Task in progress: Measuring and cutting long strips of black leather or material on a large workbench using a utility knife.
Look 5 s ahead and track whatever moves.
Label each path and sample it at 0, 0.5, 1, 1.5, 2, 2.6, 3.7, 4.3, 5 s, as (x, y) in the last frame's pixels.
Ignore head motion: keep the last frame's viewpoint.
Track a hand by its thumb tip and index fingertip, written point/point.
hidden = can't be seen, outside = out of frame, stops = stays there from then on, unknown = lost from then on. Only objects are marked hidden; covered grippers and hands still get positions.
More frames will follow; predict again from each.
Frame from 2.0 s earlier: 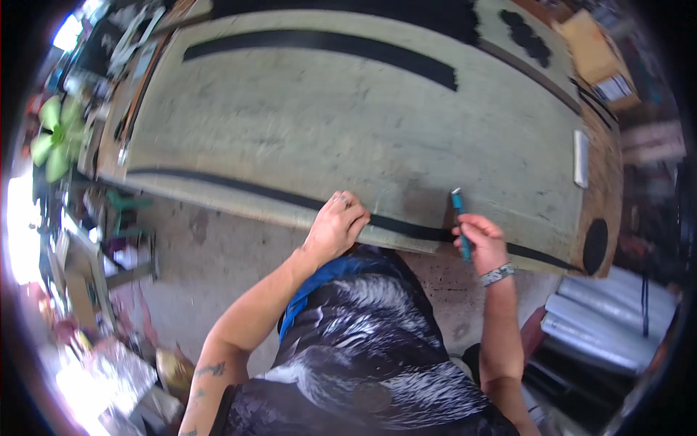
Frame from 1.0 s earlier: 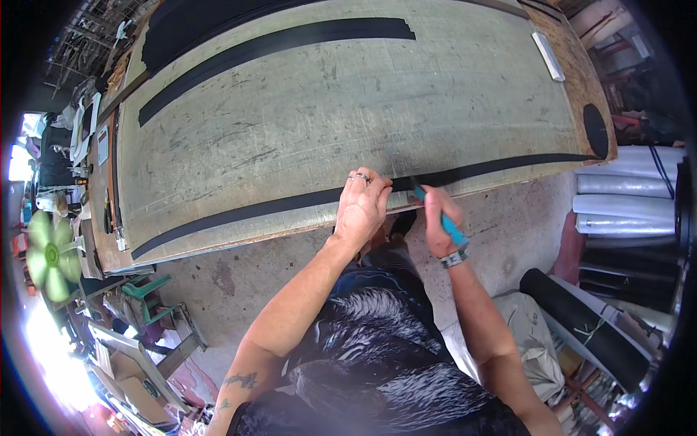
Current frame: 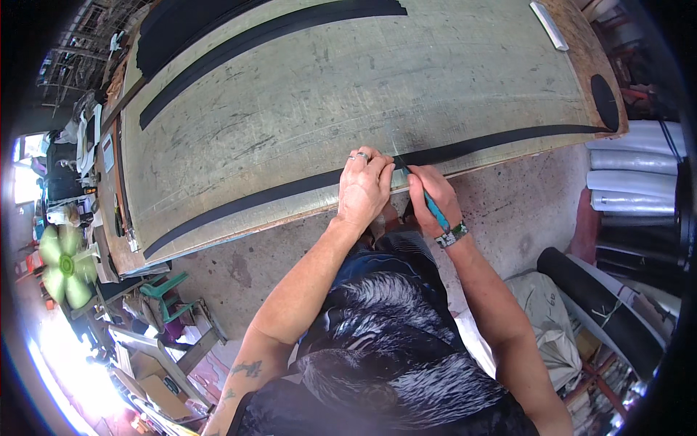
teal utility knife: (425, 196) (422, 192) (482, 168) (485, 136) (487, 108) (487, 108) hidden (482, 101) (487, 72)
long black strip: (267, 195) (267, 195) (259, 195) (257, 203) (295, 171) (241, 54) (271, 70) hidden hidden
left hand: (390, 167)/(390, 161) (392, 166)/(409, 159) (384, 166)/(406, 157) (356, 188)/(354, 175) (300, 176)/(292, 175) (154, 139)/(152, 143) (144, 147)/(144, 142) (211, 156)/(197, 145) (393, 171)/(385, 167)
right hand: (417, 179)/(414, 169) (411, 172)/(410, 165) (466, 154)/(454, 156) (474, 96)/(451, 98) (414, 108)/(415, 109) (462, 21)/(464, 24) (437, 42)/(427, 30) (500, 111)/(503, 103) (498, 87)/(498, 84)

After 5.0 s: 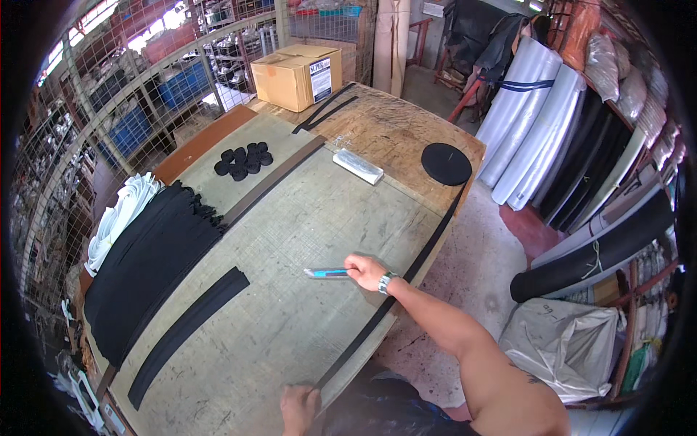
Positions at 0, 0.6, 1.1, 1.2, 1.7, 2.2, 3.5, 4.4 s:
long black strip: (390, 302) (334, 370) outside outside outside outside outside outside
left hand: (316, 391)/(311, 392) outside outside outside outside outside outside outside
right hand: (350, 270)/(349, 266) (290, 421)/(287, 412) (282, 416)/(285, 412) (281, 418)/(283, 413) (270, 431)/(271, 426) (263, 433)/(263, 429) (334, 382)/(338, 372) (331, 381)/(337, 370)

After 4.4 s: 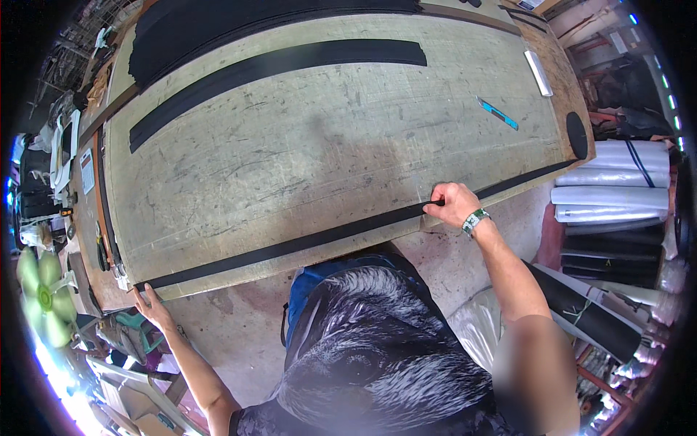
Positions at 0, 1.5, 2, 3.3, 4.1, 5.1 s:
teal utility knife: (499, 114) (499, 114) (499, 114) (499, 114) (473, 105) (501, 121)
long black strip: (283, 249) (276, 244) (274, 244) (264, 247) stops
left hand: (146, 286)/(133, 285) (400, 213)/(401, 201) (384, 210)/(383, 208) (406, 216)/(406, 208) (406, 211)/(401, 210) (195, 283)/(179, 285)
right hand: (426, 210)/(437, 204) (419, 209)/(429, 198) (418, 209)/(428, 199) (437, 180)/(443, 177) (487, 125)/(490, 123) (417, 235)/(417, 206)

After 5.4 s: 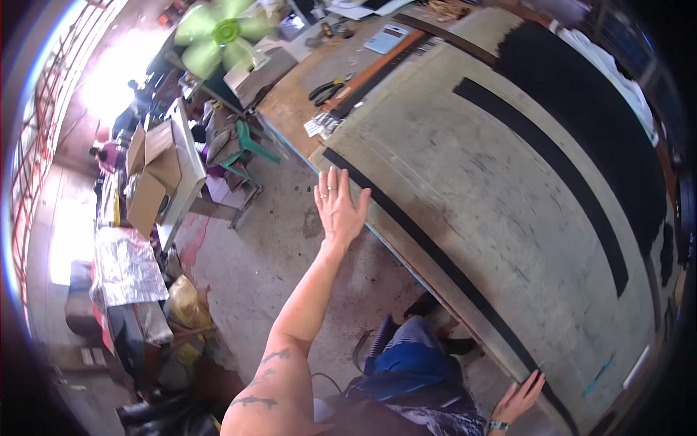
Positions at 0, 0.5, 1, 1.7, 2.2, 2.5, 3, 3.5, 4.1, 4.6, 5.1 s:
teal utility knife: (598, 376) (598, 376) (598, 376) (598, 376) (598, 376) (598, 376) (595, 367) (593, 373) (538, 407) (525, 399) (523, 396)
long black strip: (441, 258) (431, 238) (437, 261) (472, 292) stops
left hand: (365, 192)/(343, 170) (354, 176)/(335, 157) (337, 173)/(324, 155) (337, 157)/(317, 142) (517, 359)/(523, 360) (515, 355)/(521, 357) (513, 350)/(518, 352) (517, 358)/(522, 359) (516, 358)/(522, 357) (519, 357)/(524, 357) (519, 361)/(528, 359)
right hand: (520, 383)/(539, 370) (516, 378)/(539, 366) (509, 381)/(531, 365) (498, 375)/(526, 363) (496, 381)/(525, 366) (578, 386)/(586, 387) (580, 378)/(582, 378) (600, 372)/(599, 371) (535, 388)/(533, 383) (522, 379)/(526, 374) (524, 373)/(528, 370)

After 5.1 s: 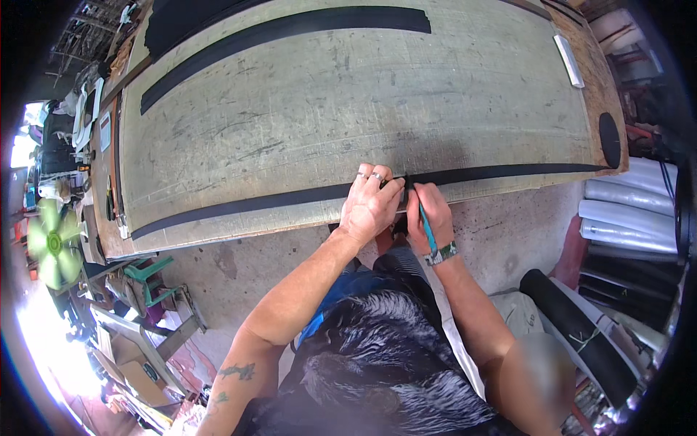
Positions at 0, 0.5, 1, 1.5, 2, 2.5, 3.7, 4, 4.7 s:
teal utility knife: (424, 220) (424, 226) (470, 198) (485, 155) (448, 167) (437, 169) (397, 163) (400, 162) (414, 153)
long black strip: (267, 202) (267, 202) (265, 198) (257, 181) stops
left hand: (396, 191)/(401, 181) (395, 192)/(399, 181) (389, 195)/(387, 174) (368, 159)/(363, 141) (374, 151)/(374, 149) (370, 155)/(372, 148) (372, 155)/(374, 150) (370, 157)/(373, 152) (366, 153)/(366, 149)
right hand: (414, 195)/(415, 188) (414, 205)/(415, 197) (458, 175)/(446, 178) (461, 138)/(462, 124) (433, 165)/(443, 142) (435, 163)/(427, 135) (403, 183)/(404, 156) (403, 181)/(404, 154) (417, 165)/(411, 156)

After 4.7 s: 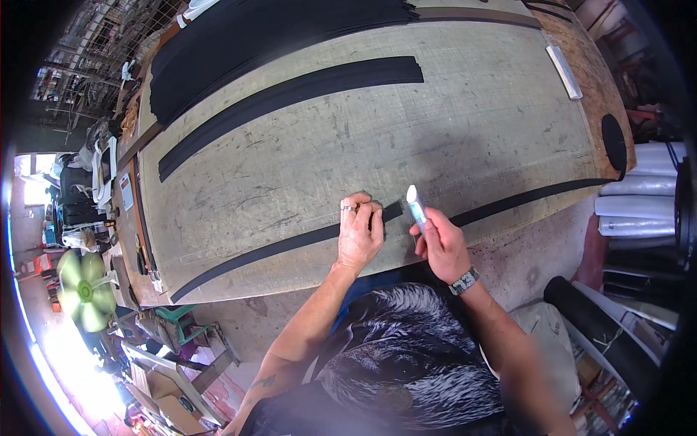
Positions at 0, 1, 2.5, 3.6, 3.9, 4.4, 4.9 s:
teal utility knife: (419, 216) (403, 224) (397, 224) (396, 221) (396, 213) (478, 141) (478, 141)
long black strip: (283, 246) (285, 245) (286, 243) (281, 244) (283, 244) (280, 245) (260, 256)
left hand: (377, 212)/(377, 209) (380, 216)/(380, 211) (378, 218)/(378, 216) (373, 211)/(373, 210) (374, 213)/(373, 211) (342, 218)/(347, 221) (377, 241)/(362, 233)
right hand: (424, 223)/(419, 213) (410, 229)/(404, 213) (404, 231)/(399, 213) (402, 227)/(398, 217) (403, 216)/(397, 207) (420, 186)/(422, 162) (396, 222)/(397, 211)

